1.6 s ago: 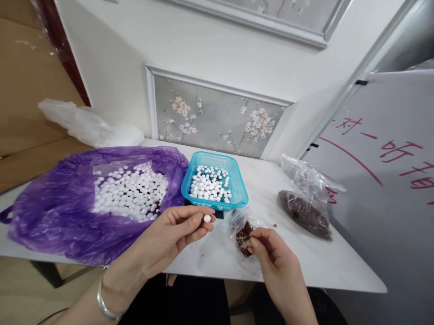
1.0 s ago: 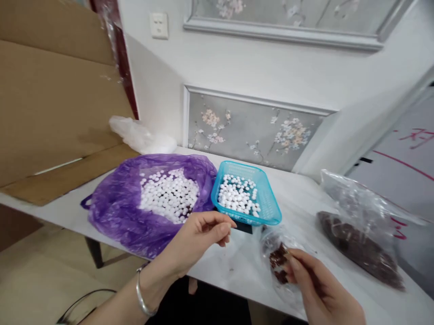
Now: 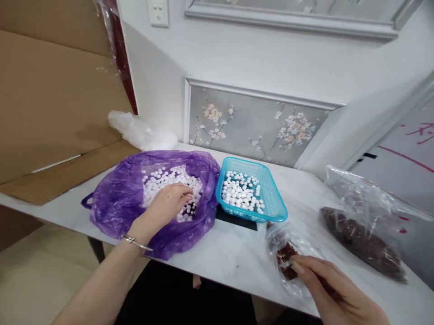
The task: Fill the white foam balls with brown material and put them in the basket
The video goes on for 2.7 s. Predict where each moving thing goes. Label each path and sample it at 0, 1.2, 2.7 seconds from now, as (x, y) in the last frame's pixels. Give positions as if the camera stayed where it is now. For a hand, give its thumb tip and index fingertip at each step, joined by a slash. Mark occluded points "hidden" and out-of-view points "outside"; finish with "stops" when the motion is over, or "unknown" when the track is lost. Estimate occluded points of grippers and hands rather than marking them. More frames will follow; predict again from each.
white foam ball: hidden (267, 262) (259, 255)
left hand: (191, 196)/(195, 198) (272, 269)/(268, 263) (266, 262)/(266, 255)
right hand: (298, 267)/(294, 264) (279, 276)/(282, 283) (275, 278)/(268, 268)

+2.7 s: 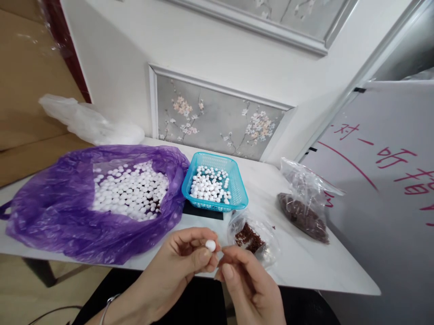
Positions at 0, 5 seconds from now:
white foam ball: (210, 246) (172, 226)
left hand: (215, 251)/(217, 244) (171, 221)/(173, 226)
right hand: (226, 264)/(221, 256) (286, 248)/(282, 236)

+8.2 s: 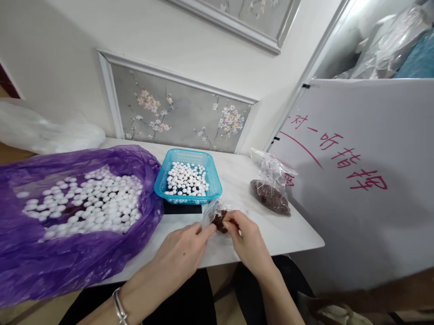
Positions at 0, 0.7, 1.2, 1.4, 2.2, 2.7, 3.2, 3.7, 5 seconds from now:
white foam ball: hidden (194, 243) (193, 241) (192, 243) (192, 250) (191, 258) (182, 247) (179, 211) hidden
left hand: (198, 242)/(213, 238) (194, 238)/(199, 243) (196, 242)/(197, 242) (197, 246)/(195, 237) (196, 256)/(196, 248) (191, 262)/(196, 257) (188, 260)/(186, 246) (182, 212)/(185, 206) (133, 211)/(140, 217)
right hand: (227, 222)/(225, 229) (209, 246)/(203, 248) (208, 252)/(205, 254) (211, 252)/(208, 250) (201, 254)/(200, 263) (198, 256)/(199, 266) (195, 253)/(204, 230) (236, 226)/(232, 219) (222, 221)/(218, 222)

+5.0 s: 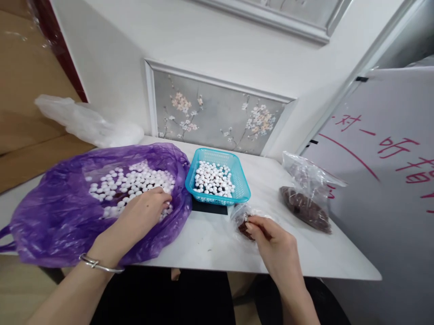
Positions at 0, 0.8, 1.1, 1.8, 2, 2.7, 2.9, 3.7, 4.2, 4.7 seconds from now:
white foam ball: hidden (203, 231) (212, 239) (211, 243) (211, 242) (206, 236) (202, 233) (201, 237) (198, 229) (192, 232)
left hand: (168, 200)/(172, 207) (203, 230)/(208, 226) (214, 237)/(214, 234) (215, 245)/(214, 242) (213, 243)/(212, 242) (205, 233)/(209, 232) (201, 240)/(204, 229) (205, 242)/(202, 234) (199, 232)/(195, 225) (185, 231)/(193, 227)
right hand: (252, 223)/(246, 224) (231, 252)/(230, 254) (220, 249)/(223, 249) (219, 249)/(222, 251) (219, 249)/(222, 251) (223, 248)/(227, 230) (227, 251)/(224, 241) (224, 252)/(218, 249) (269, 229)/(264, 227) (247, 228)/(241, 234)

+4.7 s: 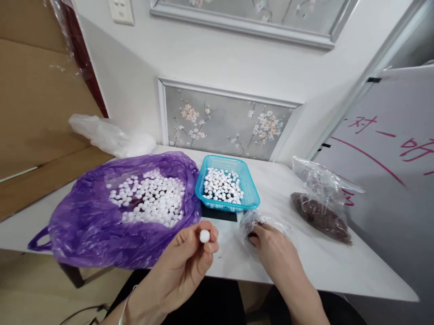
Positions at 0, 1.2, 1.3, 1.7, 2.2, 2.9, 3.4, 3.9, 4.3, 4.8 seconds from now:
white foam ball: hidden hidden hidden hidden (177, 202) (175, 216) (174, 208) (162, 211) (154, 213) (186, 229)
small brown stem piece: hidden hidden hidden hidden hidden (254, 244) (224, 249) (214, 255) (209, 257) (212, 252)
left hand: (199, 234)/(205, 230) (175, 204)/(181, 205) (176, 207)/(182, 210) (176, 207)/(183, 209) (178, 205)/(182, 200) (179, 226)/(179, 210) (177, 211)/(180, 203) (158, 213)/(164, 204) (155, 210)/(160, 207) (186, 227)/(190, 225)
right hand: (258, 235)/(253, 241) (272, 232)/(265, 230) (273, 232)/(266, 231) (271, 239)/(267, 235) (271, 240)/(265, 236) (257, 247)/(257, 243) (229, 251)/(225, 252) (216, 257)/(216, 259) (212, 259)/(210, 263) (216, 252)/(214, 253)

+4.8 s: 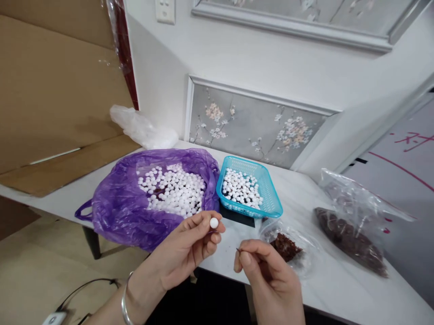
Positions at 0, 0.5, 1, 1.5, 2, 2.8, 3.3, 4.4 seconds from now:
white foam ball: (214, 223) (232, 245) (233, 249) (230, 248) (225, 242) (231, 253) (231, 256) (229, 262)
small brown stem piece: (239, 250) (245, 255) (243, 258) (242, 257) (241, 261) (240, 261) (240, 262) (236, 269)
left hand: (214, 220)/(218, 219) (237, 252)/(235, 237) (236, 257)/(236, 248) (235, 256)/(233, 241) (227, 242)/(229, 243) (230, 250)/(235, 251) (232, 257)/(235, 255) (233, 266)/(234, 265)
right hand: (243, 250)/(240, 251) (253, 251)/(247, 260) (252, 256)/(246, 263) (251, 257)/(245, 264) (251, 257)/(246, 266) (249, 256)/(245, 271) (250, 259)/(246, 274) (243, 263)/(240, 276)

